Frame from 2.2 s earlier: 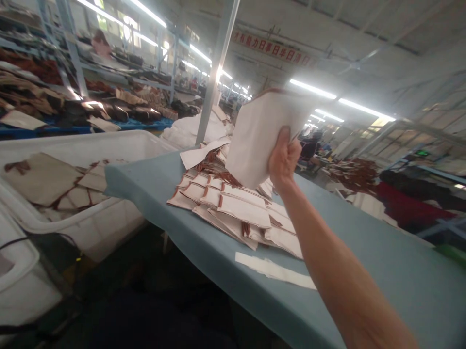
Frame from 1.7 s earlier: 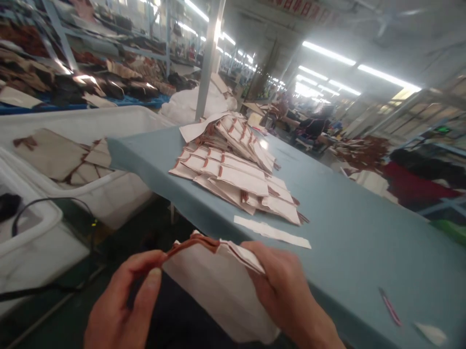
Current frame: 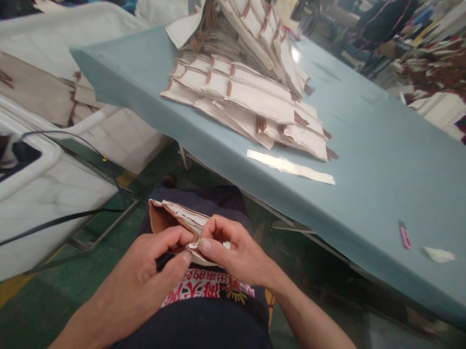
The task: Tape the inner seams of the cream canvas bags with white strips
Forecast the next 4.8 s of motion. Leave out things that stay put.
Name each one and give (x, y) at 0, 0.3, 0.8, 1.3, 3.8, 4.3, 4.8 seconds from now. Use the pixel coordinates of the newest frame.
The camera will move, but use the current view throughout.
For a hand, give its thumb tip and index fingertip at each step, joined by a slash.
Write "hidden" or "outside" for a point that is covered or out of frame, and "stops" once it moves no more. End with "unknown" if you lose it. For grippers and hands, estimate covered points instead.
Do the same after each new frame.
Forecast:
cream canvas bag with brown lining: (186, 228) (188, 224) (186, 221) (184, 215) hidden hidden (226, 224)
left hand: (190, 249)/(197, 264) (200, 243)/(206, 256) (198, 231)/(199, 248) (182, 214)/(176, 237) unknown
right hand: (187, 243)/(208, 247) (200, 237)/(207, 244) (199, 230)/(203, 239) (174, 230)/(185, 232) (247, 155)/(253, 156) (253, 151)/(252, 156) (289, 156)/(284, 167)

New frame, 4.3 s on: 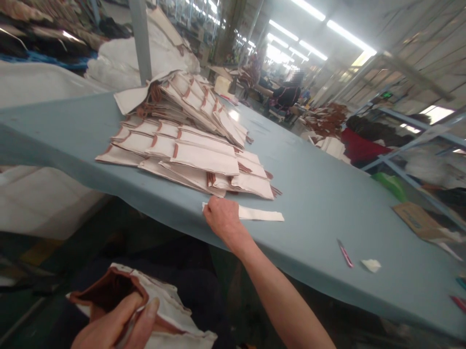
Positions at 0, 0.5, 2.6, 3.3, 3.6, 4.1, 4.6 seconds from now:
cream canvas bag with brown lining: hidden (183, 309) (198, 281) (177, 303) (186, 292) stops
white fabric strip: (246, 213) (251, 212) (419, 270) outside (191, 323) (170, 327) (174, 344)
right hand: (209, 205)/(209, 210) (240, 209)/(239, 219) (423, 254)/(422, 259) (254, 259)/(255, 262) (247, 272)/(249, 279) (263, 264)/(262, 284) (181, 327)/(182, 339)

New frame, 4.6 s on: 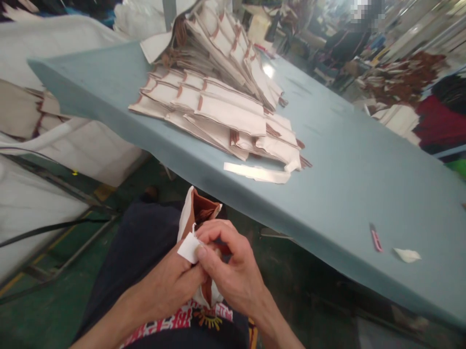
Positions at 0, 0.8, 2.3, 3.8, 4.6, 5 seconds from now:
cream canvas bag with brown lining: (199, 228) (179, 248) (174, 246) stops
white fabric strip: (191, 248) (200, 242) (184, 239) (184, 249) stops
left hand: (216, 256)/(233, 246) (181, 242)/(173, 270) (183, 237)/(181, 259) (180, 237)/(161, 267) stops
right hand: (198, 246)/(198, 253) (197, 239)/(203, 249) (196, 241)/(178, 251) (185, 241)/(192, 249) stops

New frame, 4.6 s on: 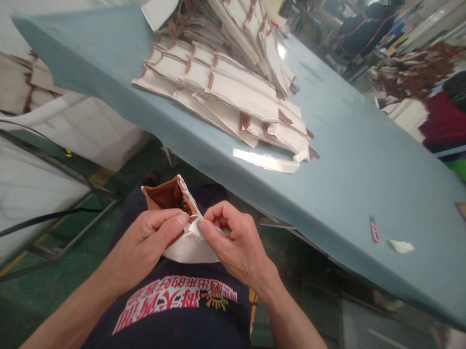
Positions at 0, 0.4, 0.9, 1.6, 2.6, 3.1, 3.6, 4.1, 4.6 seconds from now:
cream canvas bag with brown lining: (182, 228) (184, 228) (183, 230) (190, 236) (179, 236) (178, 257) (181, 259) (184, 254) (173, 246)
white fabric strip: (194, 229) (195, 229) (193, 225) (197, 233) (188, 228) (196, 243) (207, 238) (207, 248) (199, 242)
left hand: (192, 216)/(174, 245) (193, 217)/(174, 248) (194, 215)/(180, 242) (194, 231)/(190, 248) (177, 225)/(174, 240) (168, 227)/(166, 241) (170, 221)/(173, 229) (174, 229)/(176, 244) (163, 218)/(164, 225)
right hand: (198, 222)/(205, 231) (197, 222)/(204, 230) (198, 220)/(203, 228) (190, 225)/(204, 233) (186, 211)/(191, 224) (219, 263)/(218, 273) (245, 268)/(235, 255) (223, 260)/(226, 228) (230, 272)/(226, 272)

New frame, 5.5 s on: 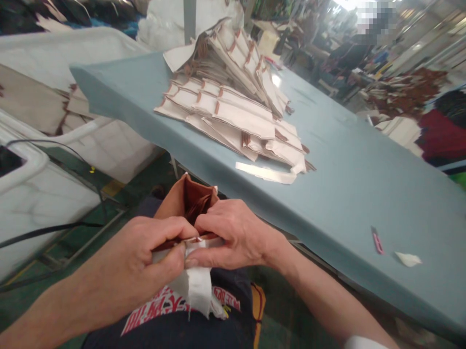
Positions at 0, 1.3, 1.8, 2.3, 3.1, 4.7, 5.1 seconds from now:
cream canvas bag with brown lining: (193, 247) (208, 250) (206, 253) (200, 252) (215, 263) (206, 271) (201, 252)
white fabric strip: (199, 286) (202, 280) (195, 284) (194, 287) (197, 290) (194, 319) (221, 345)
left hand: (184, 244)/(189, 264) (180, 242)/(203, 240) (175, 246)/(196, 246) unknown
right hand: (172, 261)/(211, 245) (195, 253)/(209, 249) (189, 252)/(202, 251) (202, 247)/(204, 256) (199, 266)/(208, 268) (208, 233)/(218, 252) (214, 240)/(215, 254)

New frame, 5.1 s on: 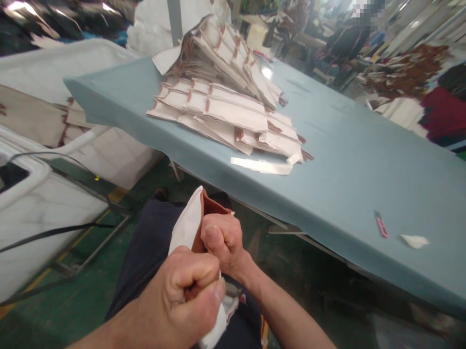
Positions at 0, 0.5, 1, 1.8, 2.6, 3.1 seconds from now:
cream canvas bag with brown lining: (195, 242) (184, 275) (172, 250) (207, 241) (201, 253) (181, 257)
white fabric strip: (215, 325) (150, 326) (99, 265) hidden hidden hidden
left hand: (206, 277)/(178, 300) (142, 260)/(105, 311) (135, 209)/(131, 219) (196, 211)/(200, 226) (207, 213)/(194, 237) (198, 216)/(192, 231)
right hand: (205, 229)/(212, 246) (217, 224)/(216, 221) (225, 205)/(233, 218) (229, 202)/(239, 209) (202, 225)/(228, 223) (190, 228)/(220, 229)

